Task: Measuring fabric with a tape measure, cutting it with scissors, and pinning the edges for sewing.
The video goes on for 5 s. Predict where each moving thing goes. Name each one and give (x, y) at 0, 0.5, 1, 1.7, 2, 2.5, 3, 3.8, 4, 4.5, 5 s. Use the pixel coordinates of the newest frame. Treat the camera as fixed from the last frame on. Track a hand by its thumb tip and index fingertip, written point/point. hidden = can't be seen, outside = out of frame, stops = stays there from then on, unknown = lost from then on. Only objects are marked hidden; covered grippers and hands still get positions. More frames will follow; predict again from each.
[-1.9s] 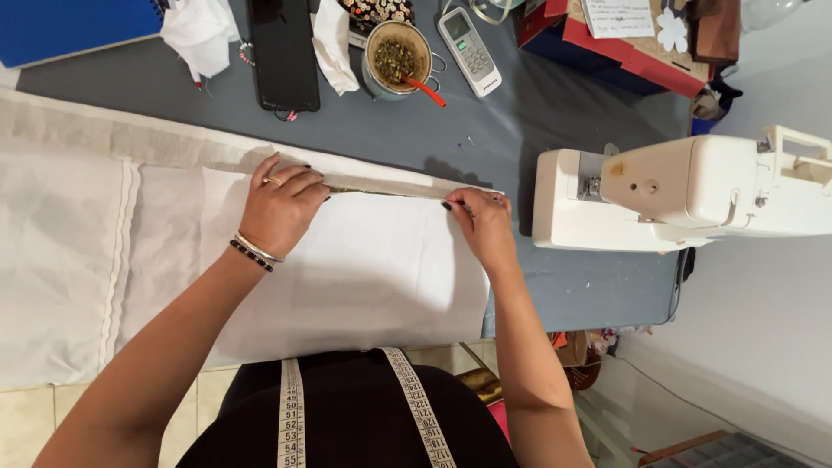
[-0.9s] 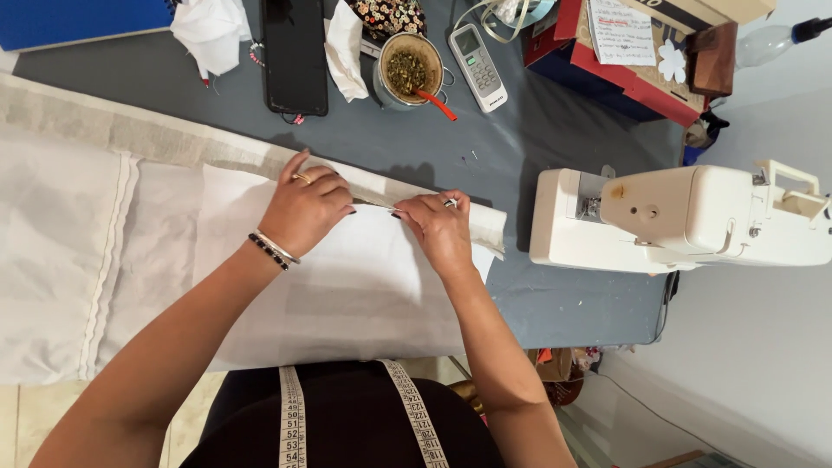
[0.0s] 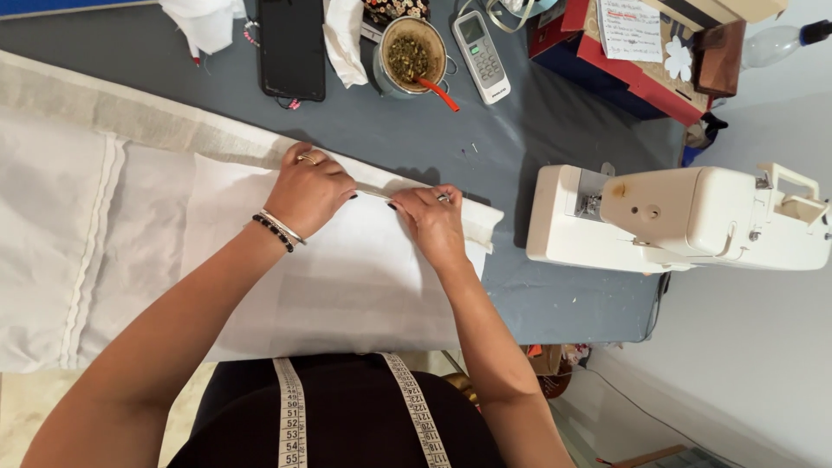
white fabric with folded hem: (241, 241) (233, 242) (228, 241) (214, 240) (209, 240) (207, 241) (214, 241) (214, 240) (211, 240) (180, 241) (169, 245)
small sewing pin: (464, 151) (461, 149) (439, 157) (368, 216) (358, 203) (357, 203) (358, 202) hidden hidden hidden hidden
left hand: (351, 190)/(346, 188) (345, 186)/(342, 191) (348, 190)/(340, 195) (345, 192)/(342, 195) (342, 190)/(341, 191) (341, 192)/(339, 192) (342, 195)/(340, 197) (324, 193)/(325, 184) (281, 183)/(277, 185) (264, 181)/(262, 183) (263, 186)/(260, 189)
right hand: (394, 206)/(393, 200) (465, 153)/(468, 145) (442, 166)/(446, 152) (370, 224)/(367, 218) (363, 213)/(360, 208) (361, 212)/(360, 210) (367, 211)/(362, 206) (363, 206)/(366, 203) (354, 205)/(357, 197) (301, 193)/(297, 184) (305, 191)/(292, 187)

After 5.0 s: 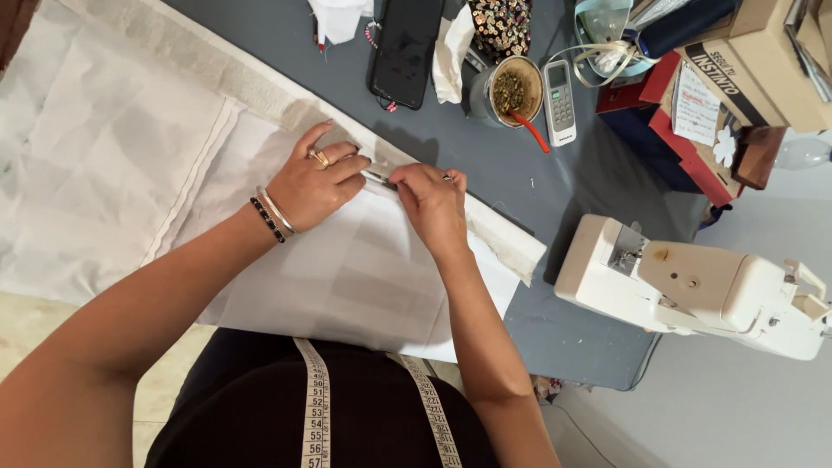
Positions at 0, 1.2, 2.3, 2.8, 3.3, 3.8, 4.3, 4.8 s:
white fabric with folded hem: (266, 211) (272, 208) (271, 207) (270, 206) (269, 204) (268, 205) (294, 216) (288, 209)
left hand: (366, 175)/(360, 177) (377, 165)/(369, 169) (367, 211)/(367, 177) (359, 170)/(352, 166) (360, 161)/(358, 157) (380, 173)/(368, 173) (375, 180)/(379, 178) (376, 175)/(375, 179)
right hand: (398, 188)/(390, 183) (389, 182)/(391, 182) (386, 185)/(387, 178) (389, 185)/(387, 179) (379, 194)/(385, 176) (398, 196)/(400, 183) (412, 204)/(419, 184) (538, 184)/(548, 179)

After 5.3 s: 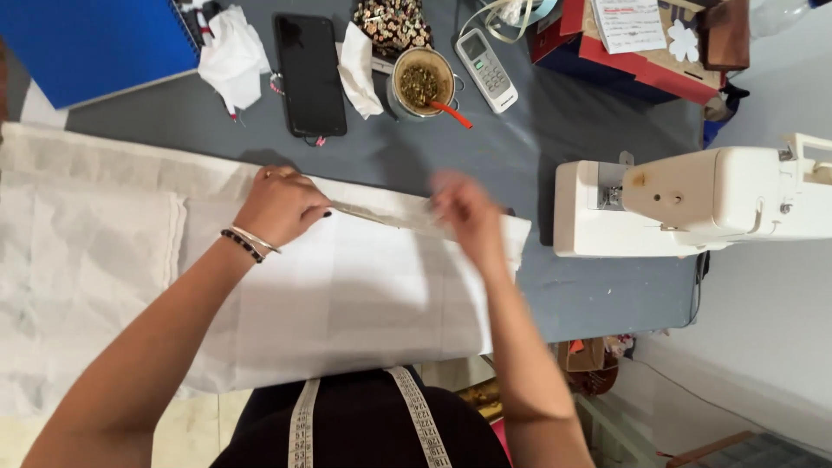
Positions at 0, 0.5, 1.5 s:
small sewing pin: (434, 208) (375, 253) (332, 219)
right hand: (437, 200)/(443, 204) (377, 264)/(374, 256) (341, 230)/(342, 224)

